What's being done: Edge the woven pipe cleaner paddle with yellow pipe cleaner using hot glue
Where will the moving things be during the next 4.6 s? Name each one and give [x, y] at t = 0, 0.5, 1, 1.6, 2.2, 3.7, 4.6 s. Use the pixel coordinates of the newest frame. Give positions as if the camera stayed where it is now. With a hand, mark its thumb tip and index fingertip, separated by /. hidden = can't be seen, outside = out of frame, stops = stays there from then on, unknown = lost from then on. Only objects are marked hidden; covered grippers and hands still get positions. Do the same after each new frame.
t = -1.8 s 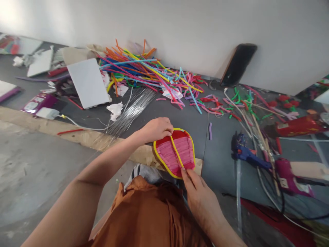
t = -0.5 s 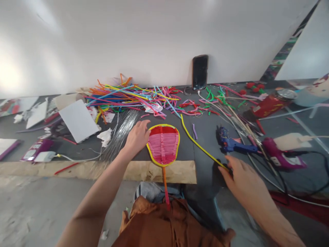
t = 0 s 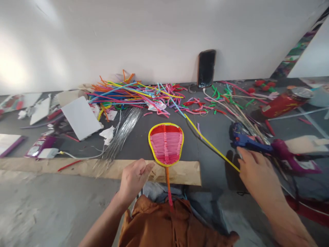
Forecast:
pink and red woven paddle: [166, 145] [166, 145] [166, 145] [167, 146] [180, 147] [181, 132] [164, 138]
yellow pipe cleaner: [210, 144] [196, 140] [222, 142] [215, 143] stops
left hand: [149, 163]/[139, 176] [159, 180]/[163, 187] [149, 163]/[155, 153] [145, 152]/[146, 139] [162, 134]/[157, 126] [179, 165]/[163, 130] [164, 169]/[169, 156]
right hand: [241, 159]/[235, 149] [207, 147]/[200, 139] [225, 155]/[223, 142] [168, 179]/[176, 182] [176, 178]/[182, 187] [190, 134]/[188, 130] [183, 127]/[182, 127]

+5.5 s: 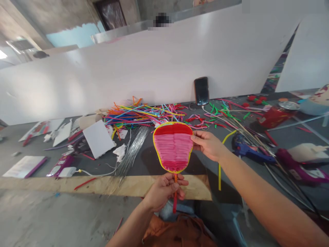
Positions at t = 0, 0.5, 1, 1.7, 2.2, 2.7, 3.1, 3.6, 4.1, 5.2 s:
pink and red woven paddle: [174, 148] [172, 146] [177, 152] [184, 157] [190, 161] [190, 164] [171, 147] [170, 156] [171, 156] [174, 158]
yellow pipe cleaner: [220, 152] [220, 152] [220, 152] [220, 152] [220, 152] [220, 152] [220, 152] [221, 152] hidden [230, 170]
left hand: [181, 184]/[181, 179] [179, 183]/[179, 178] [179, 192]/[179, 188] [179, 199]/[180, 196] [176, 202]/[180, 197] [174, 193]/[179, 191] [157, 177]/[161, 176] [156, 182]/[158, 179] [155, 176]/[161, 168] [166, 141]/[169, 139]
right hand: [190, 136]/[189, 137] [189, 143]/[187, 143] [194, 135]/[192, 134] [193, 130]/[189, 132] [191, 137]/[184, 133] [185, 148]/[185, 153] [210, 131]/[206, 127] [219, 154]/[225, 161] unknown

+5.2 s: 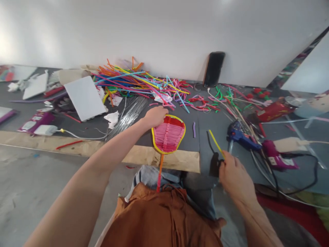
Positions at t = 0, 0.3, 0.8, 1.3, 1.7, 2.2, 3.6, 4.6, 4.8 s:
pink and red woven paddle: [168, 134] [171, 135] [172, 143] [174, 148] [175, 151] [174, 148] [177, 151] [173, 148] [173, 148]
yellow pipe cleaner: [220, 150] [232, 148] [199, 126] [205, 130] [210, 128] [209, 130] [213, 134] hidden hidden
left hand: [163, 117]/[166, 115] [156, 123]/[160, 119] [155, 126]/[158, 118] [164, 128]/[170, 121] [169, 132]/[173, 128] [173, 125]/[174, 125] [173, 131]/[177, 133] [163, 122]/[166, 120] [156, 119]/[161, 117]
right hand: [223, 162]/[222, 152] [234, 156]/[232, 150] [199, 126]/[199, 119] [195, 125]/[190, 124] [185, 126]/[180, 123] [183, 124]/[176, 125] [183, 127]/[179, 128] unknown

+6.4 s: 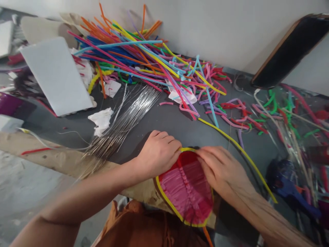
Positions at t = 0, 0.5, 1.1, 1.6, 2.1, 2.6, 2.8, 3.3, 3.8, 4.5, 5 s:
pink and red woven paddle: [187, 187] [187, 188] [189, 188] [197, 190] [194, 194] [194, 194] [194, 194] [214, 208] [225, 223] [229, 193] [263, 236]
left hand: [180, 150]/[177, 151] [183, 146]/[177, 151] [185, 150]/[181, 152] [187, 147]/[191, 151] [202, 159]/[193, 157] [210, 155]/[194, 159] [206, 155]/[194, 158] [213, 193]/[213, 177] [225, 201]/[226, 186] [243, 174]/[243, 141] [268, 216]/[253, 166]
right hand: [203, 157]/[193, 152] [206, 169]/[193, 158] [204, 162]/[201, 149] [212, 166]/[208, 154] [215, 170]/[210, 159] [215, 170]/[210, 159] [215, 169]/[211, 158] [247, 186]/[244, 174] [264, 197]/[252, 199] [258, 216]/[236, 185] unknown

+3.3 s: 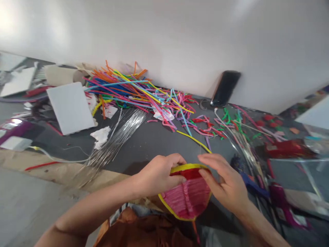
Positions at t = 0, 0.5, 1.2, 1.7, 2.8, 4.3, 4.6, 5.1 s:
pink and red woven paddle: [186, 192] [192, 199] [185, 170] [194, 182] [191, 180] [189, 178] [189, 177] [186, 173]
left hand: [184, 180]/[185, 170] [191, 183]/[193, 174] [188, 155]/[193, 140] [190, 167]/[197, 153] [214, 161]/[215, 158] [209, 157]/[216, 156] [206, 159]/[219, 150] [189, 157]/[201, 123]
right hand: [204, 171]/[199, 161] [207, 173]/[201, 174] [199, 179]/[193, 168] [242, 173]/[214, 150] [211, 168]/[211, 151] [216, 175]/[208, 167] [217, 173]/[208, 167] [215, 166]/[206, 159]

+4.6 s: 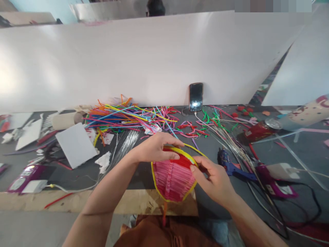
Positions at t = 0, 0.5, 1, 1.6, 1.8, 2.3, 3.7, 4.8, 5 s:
pink and red woven paddle: [173, 175] [172, 173] [160, 169] [142, 155] [145, 152] [164, 183] [162, 181] [164, 184] [165, 185]
yellow pipe cleaner: [199, 152] [199, 152] [199, 152] [199, 152] [199, 152] [198, 151] [189, 153] [191, 169] [178, 167]
left hand: [180, 158]/[189, 148] [171, 160]/[176, 131] [157, 152]/[155, 139] [135, 145]/[132, 137] [135, 147]/[131, 141] [143, 166]/[143, 158] [149, 162]/[157, 160] [148, 166]/[157, 165] [149, 166]/[156, 165]
right hand: [192, 166]/[188, 163] [192, 162]/[187, 158] [203, 162]/[198, 165] [200, 177]/[196, 174] [203, 167]/[199, 164] [181, 145]/[181, 147] [166, 158]/[163, 158] [177, 168]/[168, 164] [180, 172]/[170, 166]

